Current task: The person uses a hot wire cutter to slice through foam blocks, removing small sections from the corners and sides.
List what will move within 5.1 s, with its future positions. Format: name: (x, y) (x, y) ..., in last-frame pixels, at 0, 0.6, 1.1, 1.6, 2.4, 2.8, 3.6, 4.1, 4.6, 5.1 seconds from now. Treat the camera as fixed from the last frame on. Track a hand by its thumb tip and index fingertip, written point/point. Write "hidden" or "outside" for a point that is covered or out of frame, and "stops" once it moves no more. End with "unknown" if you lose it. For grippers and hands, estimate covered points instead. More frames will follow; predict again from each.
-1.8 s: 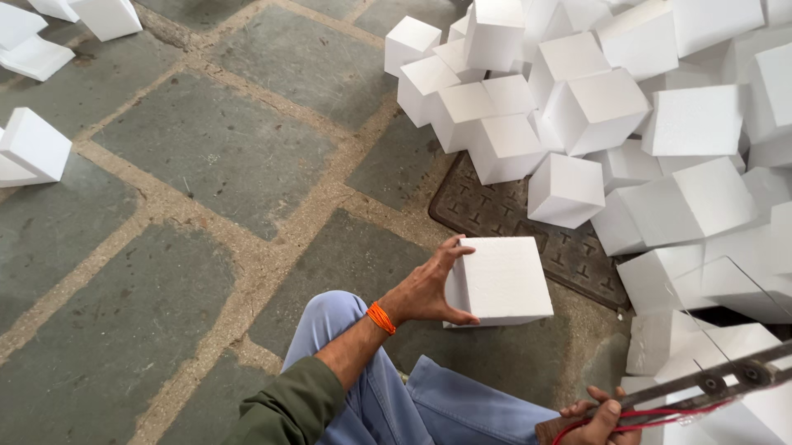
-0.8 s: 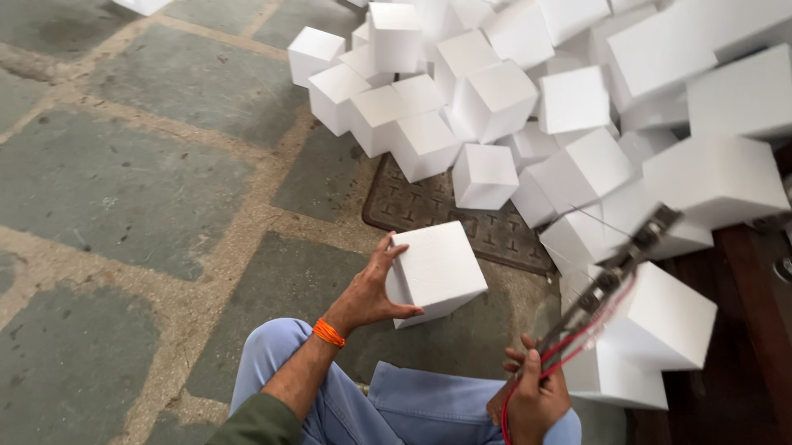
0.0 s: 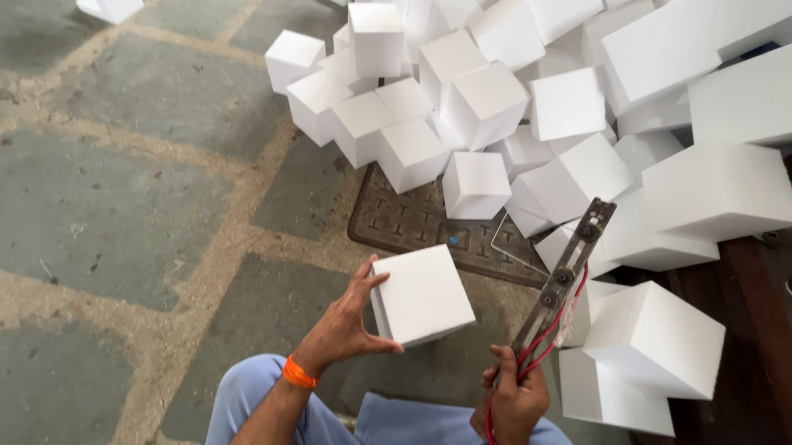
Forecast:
hot wire cutter with red cable: (553, 294) (557, 305) (550, 287) (574, 307) (574, 322) (552, 319) (507, 326) (496, 330) stops
white foam cube: (422, 294) (421, 298) (420, 293) (417, 289) (417, 312) (421, 311) stops
left hand: (402, 354)/(386, 272) (397, 363)/(379, 279) (397, 357)/(379, 273) (400, 346)/(369, 267) (395, 367)/(378, 283) (399, 375)/(373, 277) (398, 364)/(373, 267) (398, 367)/(375, 271) stops
right hand: (509, 350)/(499, 349) (509, 354)/(502, 349) (510, 339)/(508, 331) (522, 363)/(520, 351) (525, 390)/(525, 373) (548, 415)/(550, 398) (516, 412)/(529, 397) (510, 415)/(519, 398) stops

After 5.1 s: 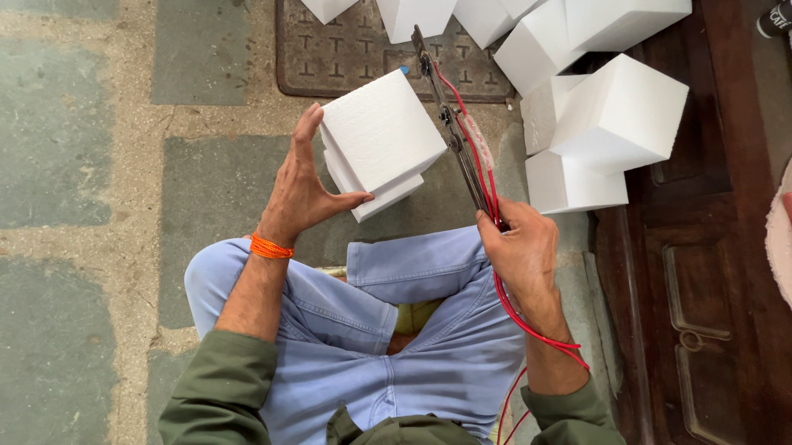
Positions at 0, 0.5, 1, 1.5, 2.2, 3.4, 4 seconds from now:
hot wire cutter with red cable: (457, 140) (442, 145) (430, 155) (411, 167) (390, 179) (371, 189) (372, 191)
left hand: (371, 203)/(317, 109) (371, 203)/(314, 107) (372, 204)/(313, 108) (371, 205)/(310, 111) (371, 208)/(311, 113) (372, 211)/(308, 112) (364, 215)/(287, 108)
right hand: (480, 212)/(488, 197) (469, 219)/(476, 203) (459, 228)/(463, 210) (443, 240)/(445, 221) (427, 253)/(429, 236) (414, 264)/(414, 245) (416, 267)/(415, 252)

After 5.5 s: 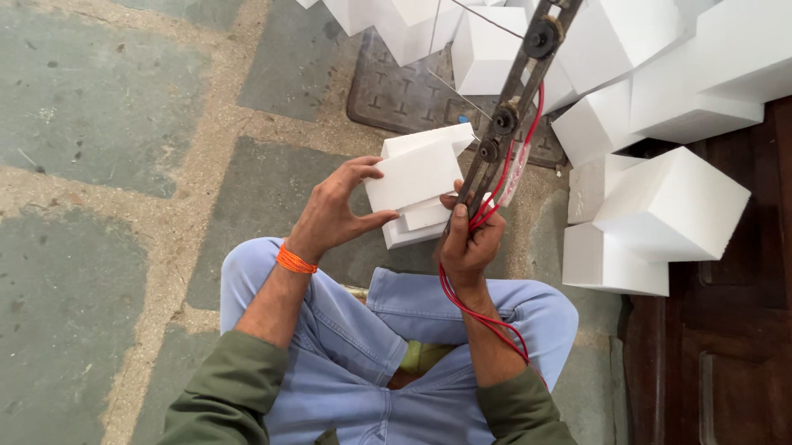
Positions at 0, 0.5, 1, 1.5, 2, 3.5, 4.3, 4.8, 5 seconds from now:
hot wire cutter with red cable: (501, 130) (510, 139) (513, 135) (516, 134) (520, 134) (569, 133) (563, 131) (556, 133) (552, 135)
small rectangular white foam piece: (413, 177) (400, 180) (414, 180) (414, 179) (386, 173) (427, 182) (433, 178) stops
left hand: (397, 216)/(378, 176) (381, 210)/(368, 170) (393, 219)/(390, 174) (390, 213)/(376, 159) (349, 190)/(325, 146) (401, 221)/(388, 167) (410, 237)/(381, 157) stops
right hand: (461, 209)/(471, 204) (465, 211)/(469, 199) (463, 212)/(475, 204) (465, 213)/(478, 207) (466, 214)/(480, 207) (495, 211)/(509, 204) (491, 210)/(505, 203) stops

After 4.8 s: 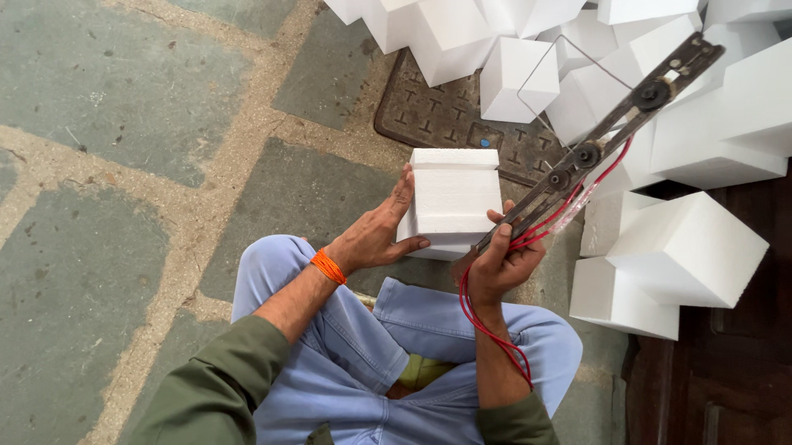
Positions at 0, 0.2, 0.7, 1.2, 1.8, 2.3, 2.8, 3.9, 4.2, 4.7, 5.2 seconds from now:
left hand: (427, 244)/(410, 170) (428, 244)/(412, 170) (429, 236)/(418, 170) (431, 231)/(421, 174) (419, 217)/(415, 186) (423, 221)/(415, 190) (423, 217)/(419, 193) (431, 248)/(435, 183) (431, 246)/(426, 189) (430, 248)/(420, 179) (432, 247)/(423, 186)

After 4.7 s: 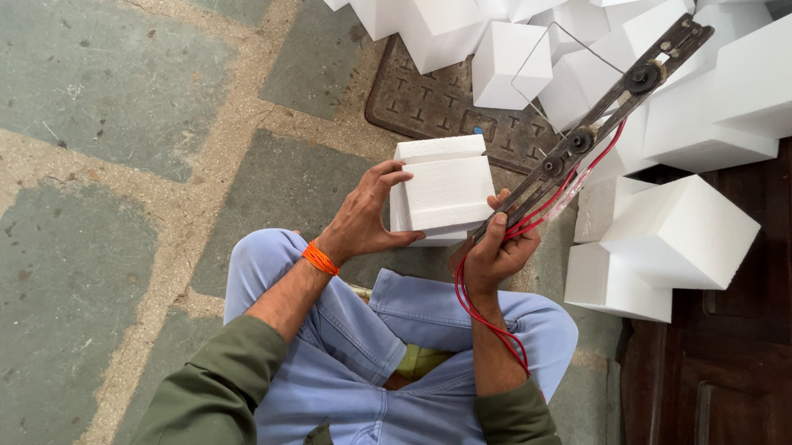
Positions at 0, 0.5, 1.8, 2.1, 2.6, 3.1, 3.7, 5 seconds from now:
left hand: (420, 240)/(408, 170) (422, 239)/(411, 177) (413, 209)/(403, 172) (413, 216)/(404, 176) (415, 215)/(408, 176) (403, 201)/(413, 173) (414, 239)/(412, 171) (419, 228)/(410, 161)

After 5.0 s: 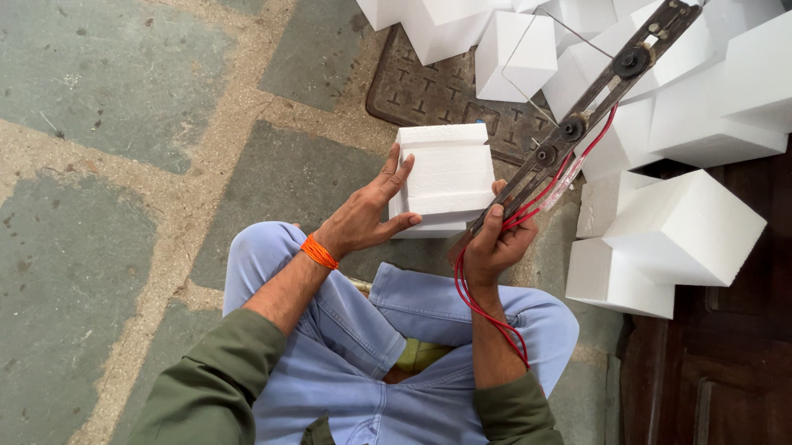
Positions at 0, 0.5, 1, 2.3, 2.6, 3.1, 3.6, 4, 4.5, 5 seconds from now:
hot wire cutter with red cable: (568, 131) (566, 131) (566, 132) (563, 130) (564, 131) (561, 129) (561, 132) (558, 127) (552, 133) (553, 134)
left hand: (420, 222)/(411, 154) (421, 230)/(413, 158) (422, 232)/(416, 164) (407, 196)/(397, 152) (407, 195)/(398, 152) (408, 191)/(403, 147) (410, 195)/(407, 152) (411, 193)/(407, 152) (410, 197)/(411, 166) (409, 197)/(394, 179)

